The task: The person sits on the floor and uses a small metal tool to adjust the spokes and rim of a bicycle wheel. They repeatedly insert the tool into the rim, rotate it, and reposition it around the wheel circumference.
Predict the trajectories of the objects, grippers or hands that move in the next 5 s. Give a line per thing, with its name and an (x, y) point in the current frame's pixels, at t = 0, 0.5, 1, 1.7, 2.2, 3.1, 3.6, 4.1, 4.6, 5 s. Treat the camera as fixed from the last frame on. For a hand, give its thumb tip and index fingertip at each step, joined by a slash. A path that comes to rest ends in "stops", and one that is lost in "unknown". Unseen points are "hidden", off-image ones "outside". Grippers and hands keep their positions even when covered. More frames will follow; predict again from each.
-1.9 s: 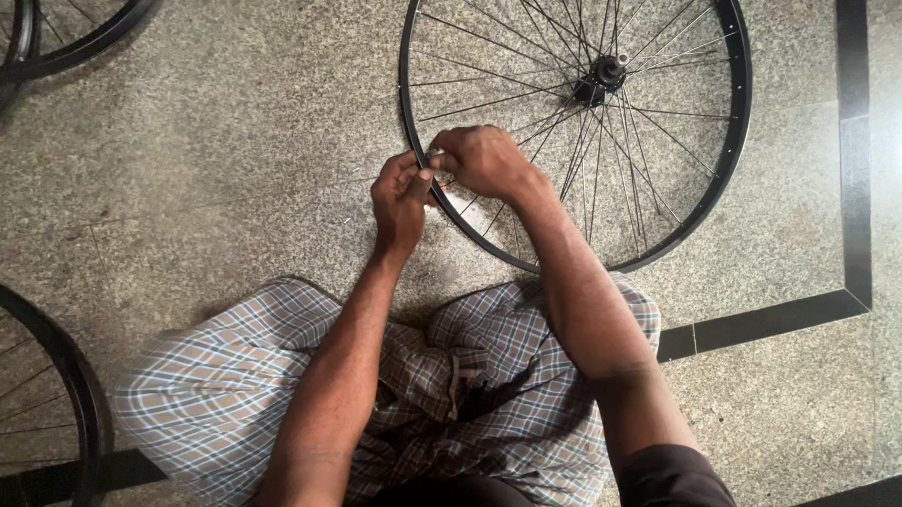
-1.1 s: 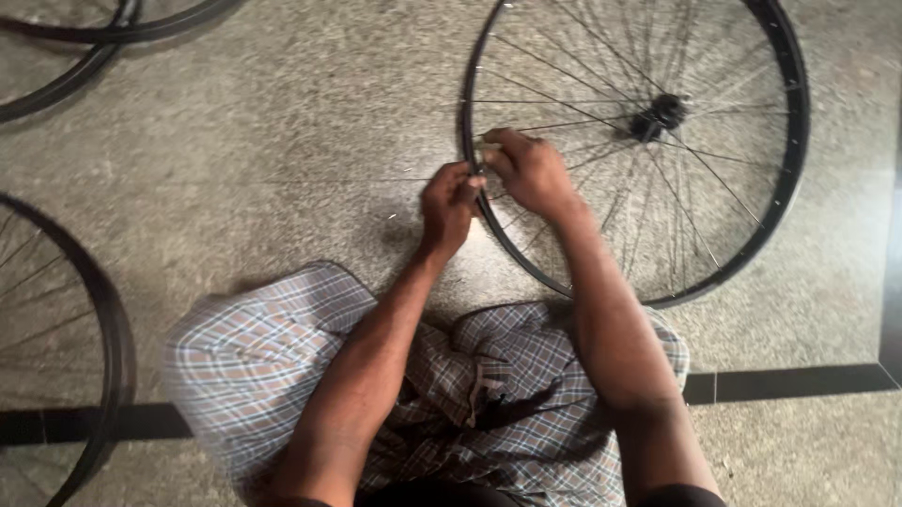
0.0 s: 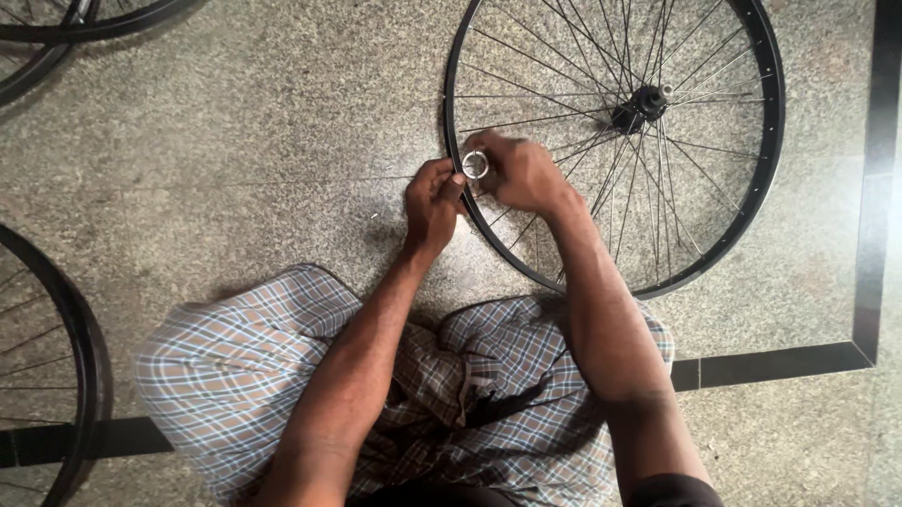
ring-shaped metal spoke wrench: (475, 165) (473, 164) (472, 164) (476, 170) (475, 173) (479, 170) (477, 168) (477, 168) (476, 169) (489, 195)
right hand: (482, 171)/(470, 153) (479, 161)/(480, 153) (480, 165)/(476, 155) (472, 168)/(467, 165) (477, 177)/(474, 174) (492, 179)/(475, 160) (486, 181)/(472, 156) (483, 178)/(476, 161) (477, 172)/(475, 158) (499, 162)/(494, 168)

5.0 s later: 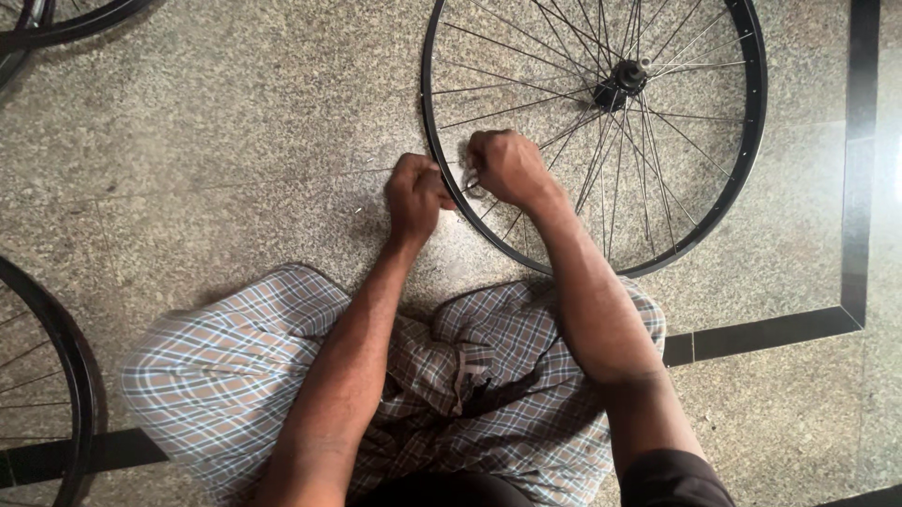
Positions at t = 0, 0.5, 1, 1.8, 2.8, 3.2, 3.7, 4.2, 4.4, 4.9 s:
black spoked bicycle wheel: (616, 86) (618, 92) (612, 89) (603, 93) (604, 105) (604, 105) (613, 71) (559, 56) (537, 52) (535, 49)
ring-shaped metal spoke wrench: (475, 187) (513, 242) stops
left hand: (432, 167)/(439, 169) (441, 162)/(444, 165) (435, 151)/(436, 149) (344, 187)/(324, 190) (418, 152)/(415, 150) (476, 121)/(480, 112) (479, 138)/(471, 124) (495, 176)/(496, 163) (506, 179)/(510, 167) (533, 172)/(533, 167)
right hand: (483, 153)/(479, 160) (493, 159)/(492, 152) (486, 211)/(480, 189) (493, 213)/(487, 204) (473, 235)/(473, 231) (463, 214)/(458, 204) (483, 202)/(478, 208) (564, 200)/(553, 209) (579, 189)/(569, 191) (537, 199)/(527, 203)

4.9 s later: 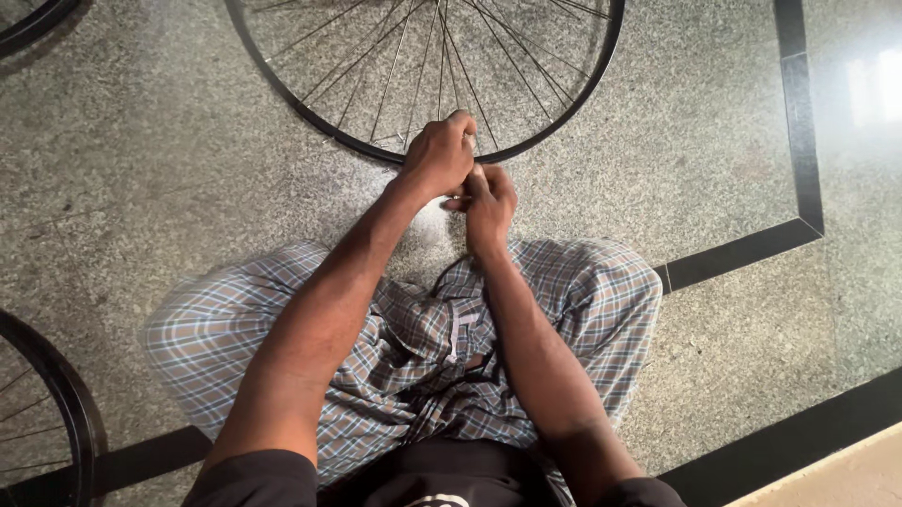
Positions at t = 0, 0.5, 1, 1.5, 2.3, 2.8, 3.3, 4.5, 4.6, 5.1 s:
black spoked bicycle wheel: (431, 4) (405, 1) (373, 14) (365, 19) (360, 19) (360, 4) (360, 4) (361, 25) stops
left hand: (468, 138)/(468, 133) (477, 168)/(479, 145) (473, 175)/(482, 136) (470, 151)/(475, 135) (482, 143)/(472, 145) (482, 145)/(473, 150) (487, 144)/(477, 149) (479, 139)/(477, 135) (481, 139)/(478, 136) (487, 139)/(482, 133)
right hand: (476, 166)/(467, 172) (483, 179)/(480, 173) (487, 174)/(484, 171) (487, 167)/(488, 168) (484, 172)/(482, 172) (477, 171)/(485, 172) stops

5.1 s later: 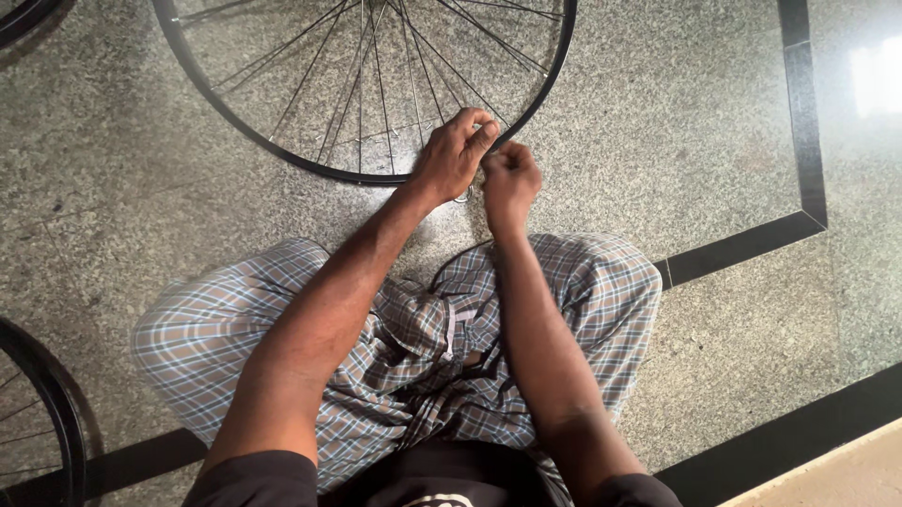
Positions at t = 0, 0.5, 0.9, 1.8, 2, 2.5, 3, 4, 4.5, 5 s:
black spoked bicycle wheel: (371, 4) (368, 5) (374, 1) (360, 22) (349, 16) (337, 2) outside outside outside outside
left hand: (495, 126)/(488, 120) (488, 124)/(486, 116) (488, 118)/(486, 112) (397, 186)/(391, 180) (396, 185)/(391, 181) (410, 190)/(392, 179) stops
right hand: (493, 158)/(495, 155) (493, 152)/(494, 153) (494, 157)/(494, 157) (497, 147)/(501, 140) (496, 141)/(497, 140) (507, 122)/(496, 137) (504, 130)/(505, 125) (500, 144)/(499, 137) (501, 132)/(501, 130) (497, 138)/(497, 135)

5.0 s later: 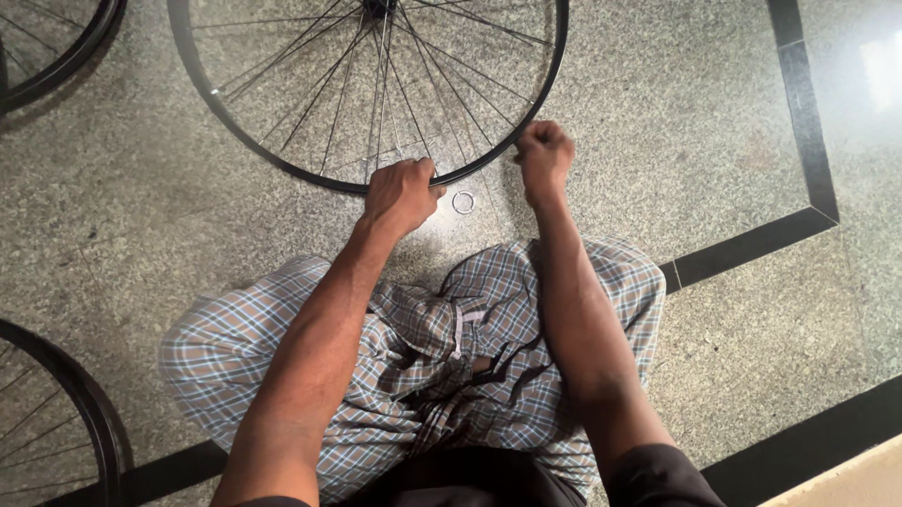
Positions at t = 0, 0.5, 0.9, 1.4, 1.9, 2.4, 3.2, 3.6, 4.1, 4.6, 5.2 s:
black spoked bicycle wheel: (375, 7) (372, 9) (378, 12) (377, 10) (380, 5) (380, 4) (378, 5) (378, 4) (380, 7) (379, 9) (394, 15)
right hand: (525, 141)/(524, 138) (530, 135)/(533, 130) (524, 147)/(529, 134) (530, 137)/(527, 135) (528, 139)/(526, 137) (530, 143)/(532, 144) (522, 149)/(520, 141) (524, 143)/(523, 144) (525, 147)/(525, 151) (524, 149)/(524, 144) (486, 182)/(496, 175)

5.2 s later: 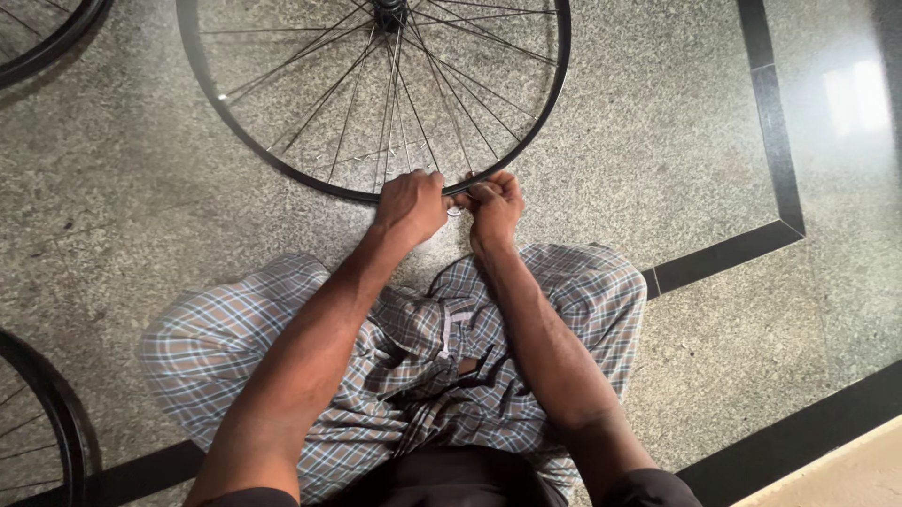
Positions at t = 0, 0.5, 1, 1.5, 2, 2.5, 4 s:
black spoked bicycle wheel: (386, 14) (376, 14) (372, 22) (367, 25) (365, 32) (359, 47) (392, 46)
ring-shaped metal spoke wrench: (454, 207) (454, 207) (454, 207) (454, 207) (454, 207) (454, 207) (442, 179)
left hand: (442, 199)/(430, 192) (466, 167)/(454, 174) (447, 179)/(444, 177) (485, 137)/(463, 131) (448, 124)/(447, 104) (448, 188)/(427, 175) (436, 201)/(425, 190)
right hand: (476, 182)/(486, 176) (467, 193)/(476, 187) (468, 193)/(475, 190) (459, 186)/(468, 185) (462, 191)/(471, 188) (481, 184)/(476, 175) (454, 167)/(445, 171)

